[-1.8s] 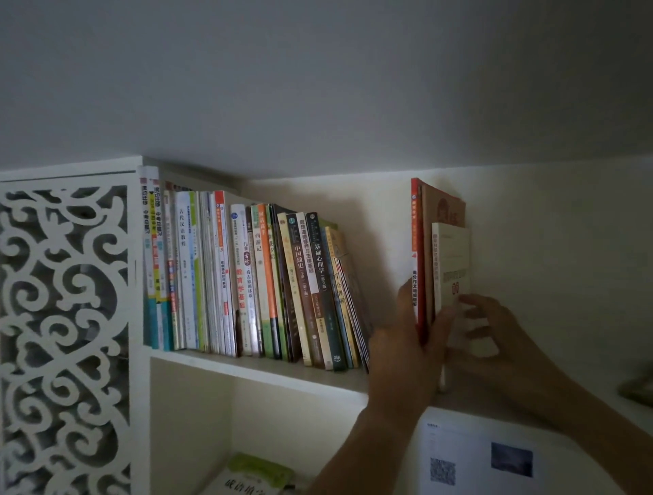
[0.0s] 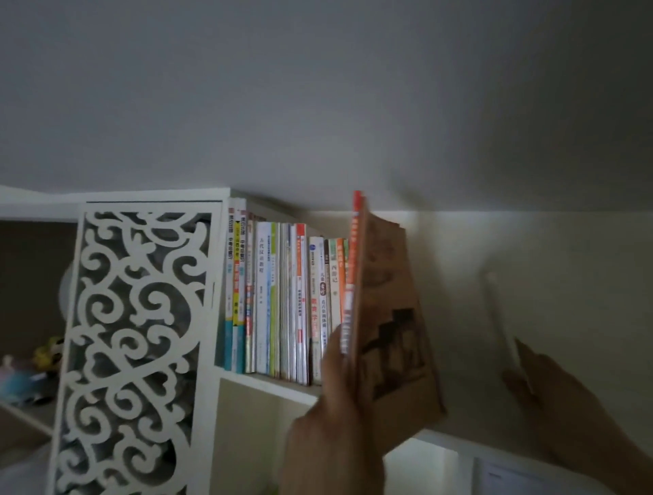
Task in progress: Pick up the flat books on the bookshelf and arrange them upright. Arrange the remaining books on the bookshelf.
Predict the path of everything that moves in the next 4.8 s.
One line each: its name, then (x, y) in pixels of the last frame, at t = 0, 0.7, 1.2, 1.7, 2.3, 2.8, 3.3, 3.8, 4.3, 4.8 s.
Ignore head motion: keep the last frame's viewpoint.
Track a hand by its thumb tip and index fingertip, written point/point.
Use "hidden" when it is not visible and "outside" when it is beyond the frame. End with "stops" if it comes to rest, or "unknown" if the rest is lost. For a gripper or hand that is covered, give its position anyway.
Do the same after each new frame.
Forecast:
brown book with red spine: (386, 322) hidden hidden (291, 295) (326, 303) (312, 294) (311, 252) (317, 300) stops
white paperback book: (506, 327) hidden hidden (510, 414) (510, 414) (510, 414) (510, 414) (510, 414) (559, 437) (618, 464)
bunch of thin illustrated booklets: (461, 369) (461, 369) (461, 369) (461, 369) (461, 369) (461, 369) (461, 369) (475, 355) (443, 348) (443, 348)
group of assorted paperbacks: (329, 286) (329, 286) (351, 307) (380, 336) (406, 337) (393, 334) (376, 333) (380, 316) (375, 305) (387, 320)

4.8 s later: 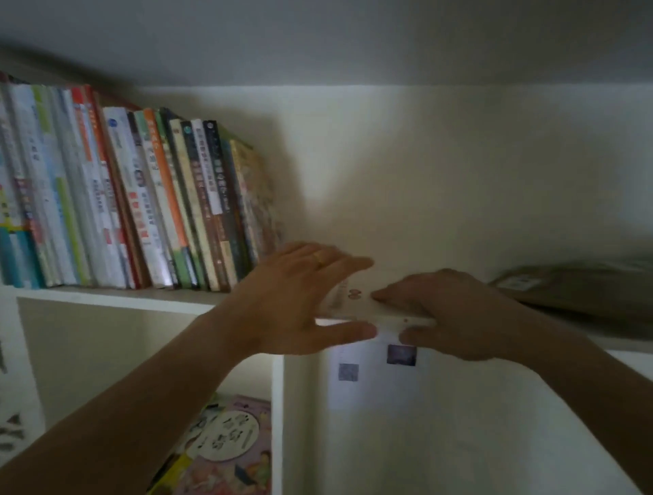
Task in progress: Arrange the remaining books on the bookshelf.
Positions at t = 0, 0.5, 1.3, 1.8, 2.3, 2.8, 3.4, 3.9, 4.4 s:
white paperback book: (369, 302) (428, 303) (389, 215) (356, 208) (392, 226) (411, 268) (352, 219) (321, 202) (291, 185)
brown book with portrait cover: (571, 289) (579, 293) (415, 225) (395, 227) (465, 211) (518, 212) (397, 237) (373, 217) (300, 193)
left hand: (372, 322)/(369, 259) (397, 314)/(388, 287) (411, 240)/(402, 210) (376, 233)/(376, 209) (360, 225)/(367, 211) (370, 250)/(379, 238) (377, 229)/(352, 181) (361, 232)/(342, 218) (303, 229)/(288, 218)
right hand: (390, 331)/(367, 286) outside/(613, 280) (413, 212)/(460, 187) (408, 226)/(417, 227) (489, 230)/(473, 220) (491, 219)/(478, 225) (419, 236)/(411, 237) (389, 229)/(387, 214) (297, 218)/(289, 218)

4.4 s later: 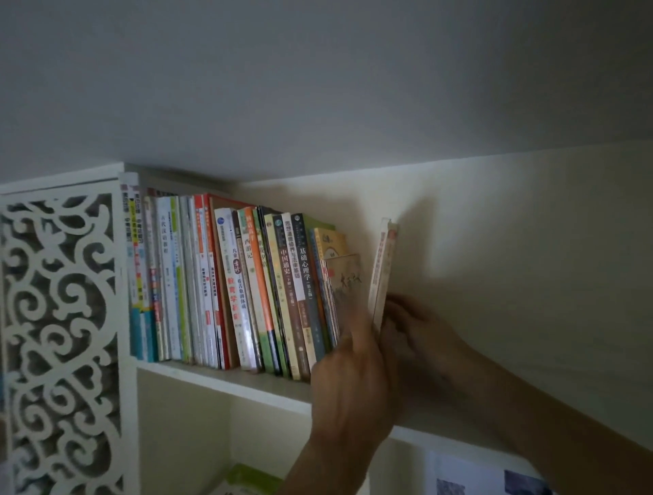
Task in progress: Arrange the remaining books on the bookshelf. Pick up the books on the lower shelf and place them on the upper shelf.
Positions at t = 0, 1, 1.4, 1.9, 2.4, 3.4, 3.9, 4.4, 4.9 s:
white paperback book: (379, 274) (233, 174) (324, 212) (326, 277) (327, 288) (320, 366) stops
brown book with portrait cover: (388, 278) (271, 208) (356, 237) (336, 277) (336, 288) (323, 369) stops
bunch of thin illustrated booklets: (345, 291) (348, 314) (421, 288) (368, 317) (359, 310) (365, 352) stops
left hand: (394, 322)/(376, 308) (289, 298)/(265, 274) (379, 289)/(347, 288) (355, 323)/(338, 336) (363, 350)/(350, 338) (286, 430)/(303, 394) outside outside outside
right hand: (384, 301)/(375, 300) (340, 353)/(347, 310) (419, 312)/(424, 311) (370, 347)/(375, 319) (357, 373)/(363, 323) (385, 413)/(417, 432) outside outside outside

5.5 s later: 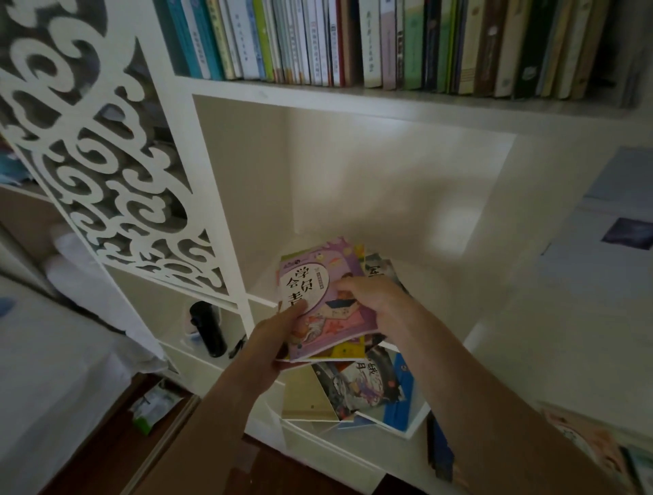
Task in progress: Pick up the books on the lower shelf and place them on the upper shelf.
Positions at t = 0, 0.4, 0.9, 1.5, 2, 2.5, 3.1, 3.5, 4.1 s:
bunch of thin illustrated booklets: (633, 61) (633, 61) (633, 61) (633, 61) (633, 61) (633, 61) outside outside outside
book stack with purple cover: (326, 298) (356, 264) (359, 242) (377, 249) (366, 253) outside outside outside outside
left hand: (307, 308)/(312, 310) (262, 281)/(289, 301) (346, 269)/(332, 236) (372, 246)/(354, 218) (362, 272)/(343, 231) unknown
right hand: (327, 291)/(335, 294) (365, 259)/(362, 260) (375, 257)/(377, 243) (390, 255)/(404, 241) (392, 287)/(399, 258) outside (623, 28)/outside outside outside

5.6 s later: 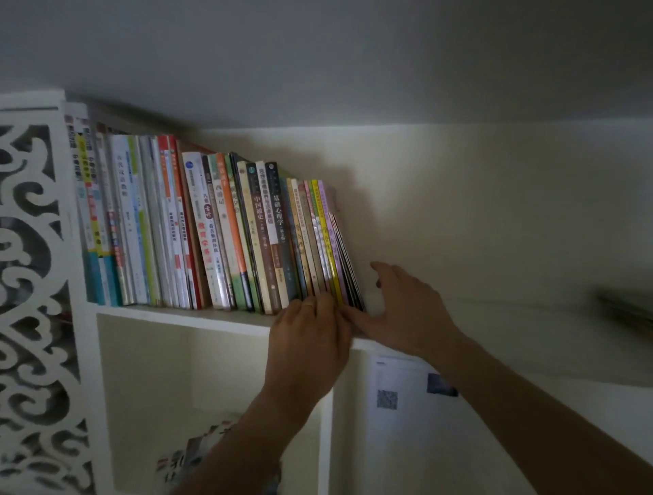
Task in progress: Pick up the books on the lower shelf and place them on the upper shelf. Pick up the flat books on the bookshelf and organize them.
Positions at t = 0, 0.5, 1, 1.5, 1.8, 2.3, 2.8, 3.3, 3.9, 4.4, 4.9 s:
book stack with red deer cover: (631, 314) (631, 314) (631, 314) outside outside outside outside (595, 295) (440, 253) (451, 257) (480, 260)
green children's book: (627, 300) (627, 300) (627, 300) outside outside outside outside (610, 209) (498, 259) (534, 260) (609, 257)
left hand: (338, 309)/(334, 316) (413, 333)/(396, 346) outside outside outside outside outside (605, 281)/(564, 251) (514, 262)/(454, 241) (479, 256)/(459, 242) (479, 255)/(458, 238)
right hand: (338, 307)/(371, 270) (497, 359)/(502, 351) outside outside outside outside outside outside (523, 256)/(516, 243) (546, 267)/(552, 251) (604, 262)/(623, 251)

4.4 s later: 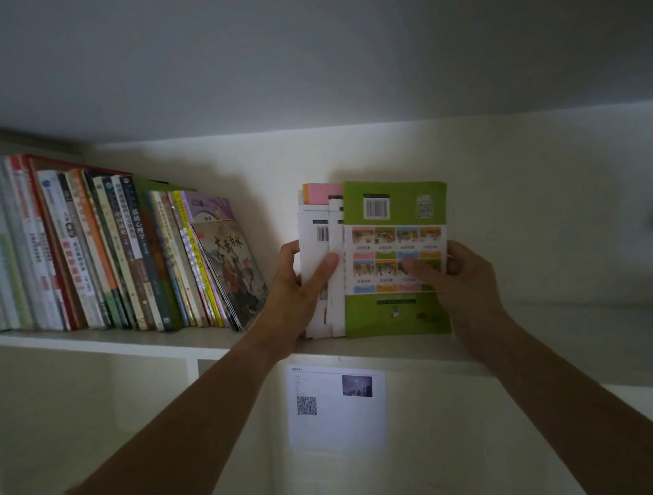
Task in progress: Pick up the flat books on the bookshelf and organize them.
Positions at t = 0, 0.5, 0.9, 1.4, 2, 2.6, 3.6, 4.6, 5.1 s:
book stack with red deer cover: (322, 260) (352, 262) (317, 240) (381, 269) (373, 255) (376, 262) (390, 259) (403, 254) (414, 245)
green children's book: (396, 258) (459, 251) (368, 253) (393, 325) (367, 269) (341, 216) (365, 243) (372, 247) (371, 248)
left hand: (333, 258)/(321, 245) (334, 258)/(321, 242) (349, 280)/(325, 242) (343, 276)/(327, 222) (366, 277)/(351, 253) (376, 253)/(361, 238) (387, 266)/(368, 236) (371, 260)/(377, 238) (364, 258)/(377, 258)
right hand: (403, 264)/(413, 249) (459, 256)/(480, 244) (382, 255)/(412, 240) (406, 272)/(389, 279) (401, 275)/(392, 261) (394, 253)/(400, 232) (390, 280)/(396, 249) (391, 275)/(389, 245) (379, 292)/(397, 261)

